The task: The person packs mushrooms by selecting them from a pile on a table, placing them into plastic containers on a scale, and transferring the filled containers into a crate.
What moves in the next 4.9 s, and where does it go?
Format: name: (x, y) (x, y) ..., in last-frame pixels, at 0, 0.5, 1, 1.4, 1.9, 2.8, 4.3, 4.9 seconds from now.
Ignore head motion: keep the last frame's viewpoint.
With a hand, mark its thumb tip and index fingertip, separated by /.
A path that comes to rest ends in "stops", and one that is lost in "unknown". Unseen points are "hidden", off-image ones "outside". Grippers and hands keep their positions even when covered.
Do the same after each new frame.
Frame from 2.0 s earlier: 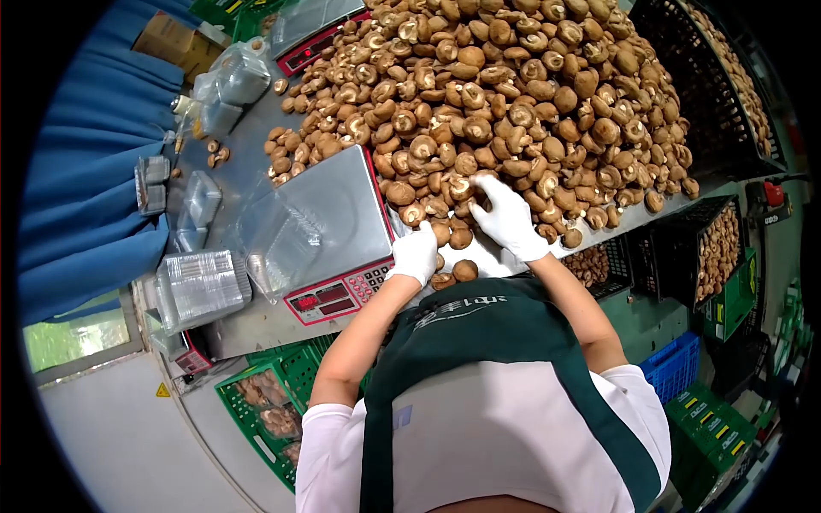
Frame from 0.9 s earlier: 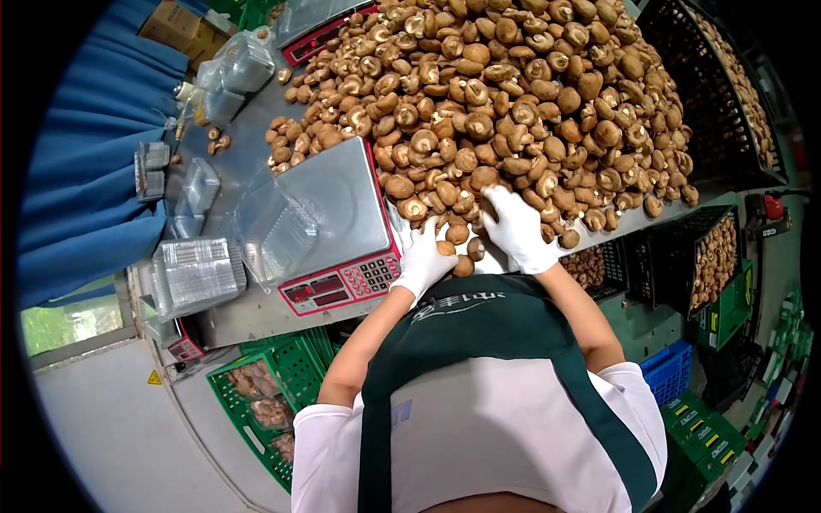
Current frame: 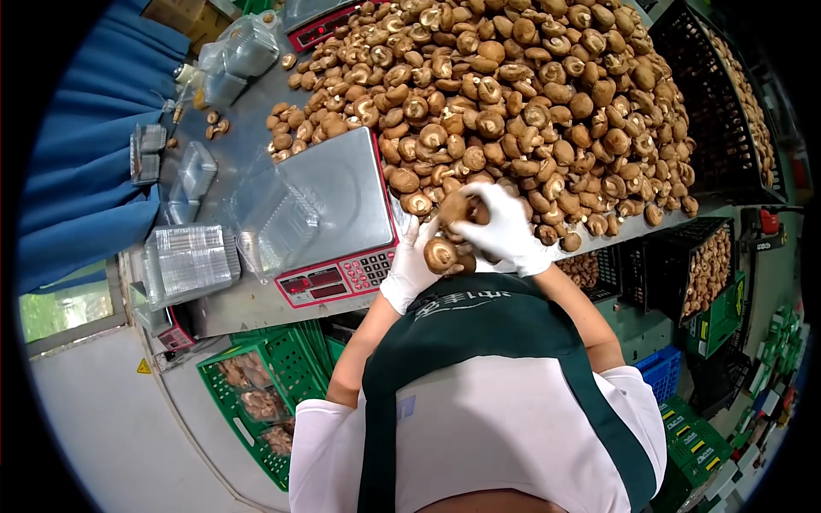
handful of brown mushrooms: (441, 250) (374, 233) (271, 219) stops
handful of brown mushrooms: hidden hidden hidden hidden (440, 194) (327, 248) (300, 204) (300, 204)
pair of brown mushrooms: hidden hidden hidden hidden hidden hidden (473, 182) (463, 201)
left hand: (410, 218)/(449, 213) (337, 232)/(367, 202) (277, 218)/(255, 205) (455, 223)/(449, 179) (458, 206)/(454, 182) (301, 246)/(320, 223) (438, 233)/(408, 195) (428, 230)/(410, 200)
right hand: (457, 226)/(464, 194) (479, 208)/(481, 188) (461, 212)/(461, 176) (500, 184)/(485, 178) (486, 195)/(485, 188) (408, 194)/(400, 174) (470, 182)/(472, 151) (459, 197)/(455, 174)

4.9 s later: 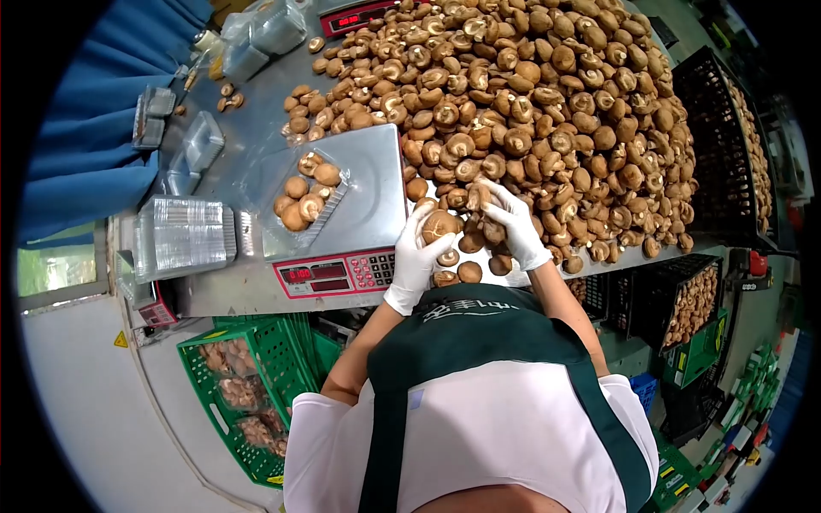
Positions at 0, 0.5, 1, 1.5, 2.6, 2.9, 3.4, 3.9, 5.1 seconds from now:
clear plastic clamshell container: (299, 195) (299, 195) (299, 195) (299, 195) (299, 195) (299, 195) (299, 195) (299, 195) (313, 204)
pair of brown mushrooms: (485, 213) (489, 219) (492, 210) (488, 195) hidden hidden hidden hidden hidden
large brown mushroom: hidden hidden hidden hidden hidden (422, 192) (460, 214) (383, 222) (292, 205)
left hand: (450, 237)/(432, 205) (460, 244)/(439, 205) (449, 216)/(444, 201) (446, 209)/(460, 208) (422, 213)/(421, 198) (436, 207)/(436, 202) (452, 211)/(453, 189) (373, 214)/(381, 196) (288, 213)/(282, 199)
right hand: (483, 209)/(479, 185) (497, 203)/(475, 187) (509, 187)/(486, 177) (495, 193)/(497, 175) (494, 201)/(493, 198) (495, 199)/(492, 194) (494, 190)/(496, 180) (477, 168)/(478, 159) (463, 113)/(457, 90)

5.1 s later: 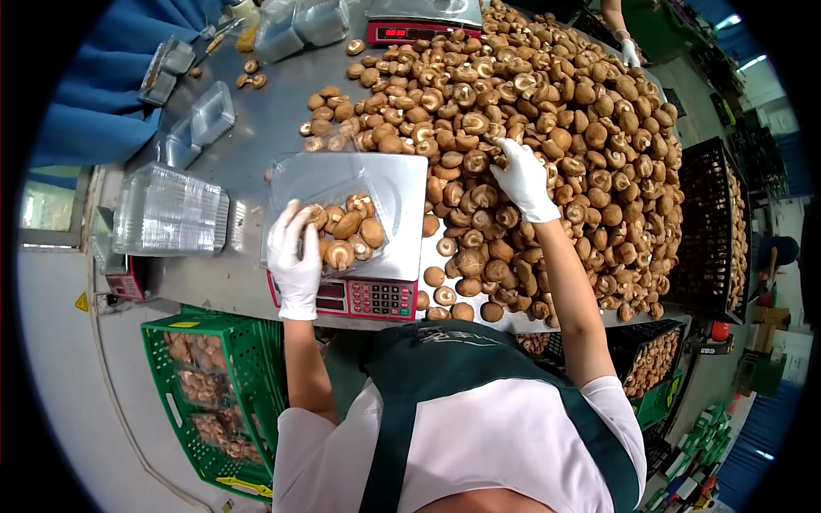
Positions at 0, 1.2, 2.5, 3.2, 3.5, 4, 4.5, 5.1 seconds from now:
handful of brown mushrooms: (498, 156) (474, 206) (318, 233) (313, 217) (313, 217) (313, 217) (313, 217) hidden
left hand: (309, 227)/(307, 211) (264, 241)/(260, 227) (246, 245)/(242, 235) (261, 226)/(256, 213) (257, 220)/(251, 208) (268, 170)/(267, 163) (251, 200)/(242, 184) (345, 242)/(336, 205)
right hand: (496, 166)/(497, 143) (484, 220)/(474, 202) (325, 255)/(309, 228) (319, 211)/(314, 178) (364, 169)/(370, 137) (438, 178)/(440, 153) (421, 201)/(420, 183) (462, 211)/(465, 198)

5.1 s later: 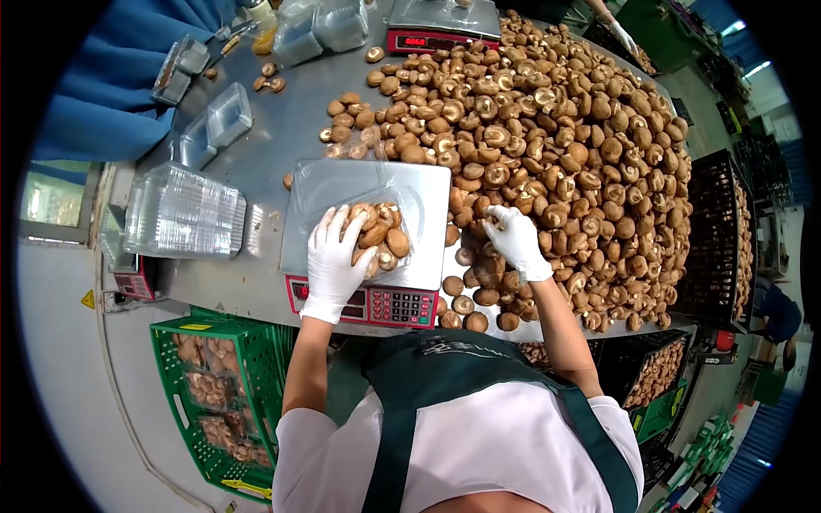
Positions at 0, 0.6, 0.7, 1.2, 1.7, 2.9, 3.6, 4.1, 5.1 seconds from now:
clear plastic clamshell container: (359, 224) (359, 224) (359, 224) (359, 224) (359, 224) (366, 236) (369, 239) (390, 288) (393, 308)
brown mushroom with pale stem: hidden (409, 148) (408, 146) (403, 192) (350, 253) (353, 250) (359, 252) hidden hidden
left hand: (369, 250)/(363, 214) (372, 255)/(362, 214) (370, 254)/(359, 213) (309, 236)/(297, 217) (293, 241)/(284, 224) (321, 287)/(306, 263) (328, 290)/(325, 284) (340, 293)/(328, 281) (331, 305)/(316, 303)
right hand: (484, 222)/(486, 210) (421, 154)/(399, 149) (420, 155)/(401, 146) (422, 188)/(393, 171) (366, 263)/(344, 244) (422, 238)/(422, 223) (423, 257)/(422, 254) (444, 264)/(440, 258) (451, 273)/(440, 272)

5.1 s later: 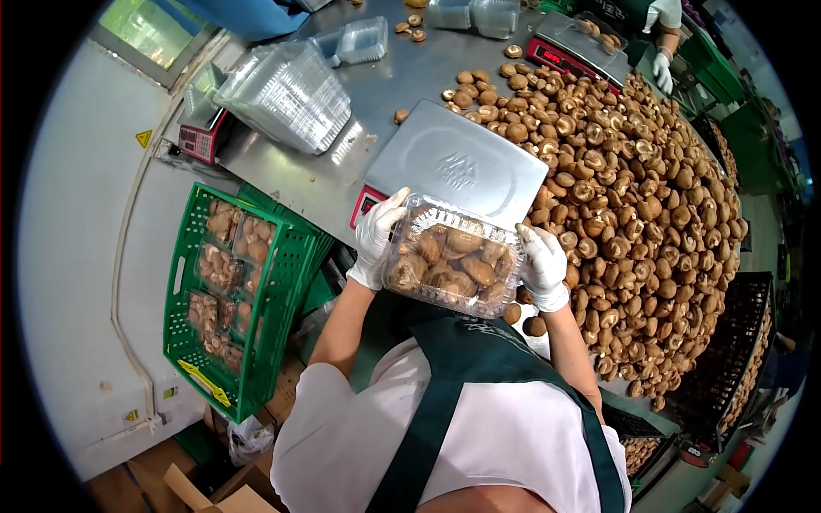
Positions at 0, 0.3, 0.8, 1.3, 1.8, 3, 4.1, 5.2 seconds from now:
clear plastic clamshell container: (454, 258) (454, 261) (412, 214) (203, 282) (215, 263) hidden hidden hidden
left hand: (410, 220)/(402, 208) (409, 221)/(400, 209) (380, 238)/(405, 210) (190, 292)/(199, 285) (237, 265)/(223, 275) (256, 75)/(254, 78) (445, 209)/(460, 196) (527, 285)/(542, 275)
right hand: (525, 244)/(523, 233) (523, 242)/(521, 232) (450, 276)/(451, 263) (480, 291)/(479, 283) (481, 301)/(481, 293) (526, 337)/(526, 333) (578, 306)/(587, 299) (527, 316)/(531, 303)

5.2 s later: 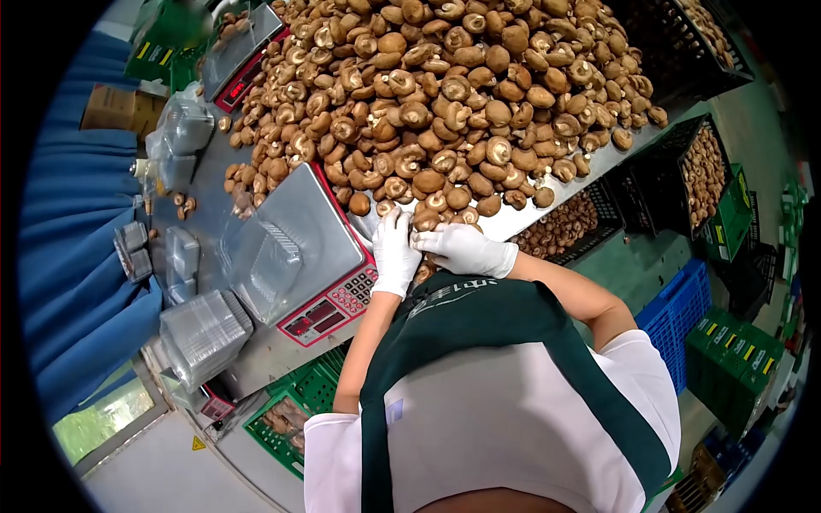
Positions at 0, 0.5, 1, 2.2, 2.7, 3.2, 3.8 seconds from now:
handful of brown mushrooms: hidden (413, 182) (388, 232) (441, 242) (450, 249) (445, 237) (458, 241)
brown shiitake mushroom: hidden hidden (479, 187) (493, 183) (452, 201) (441, 212) (462, 223)
left hand: (411, 231)/(408, 210) (436, 193)/(425, 167) (376, 213)/(390, 203) (421, 202)/(460, 212) (433, 202)/(473, 212) (428, 217)/(459, 208) (451, 222)/(477, 213)
right hand: (434, 254)/(422, 244) (465, 203)/(456, 191) (490, 197)/(487, 180) (500, 178)/(501, 170) (466, 234)/(464, 205) (524, 167)/(534, 150) (532, 177)/(538, 157)

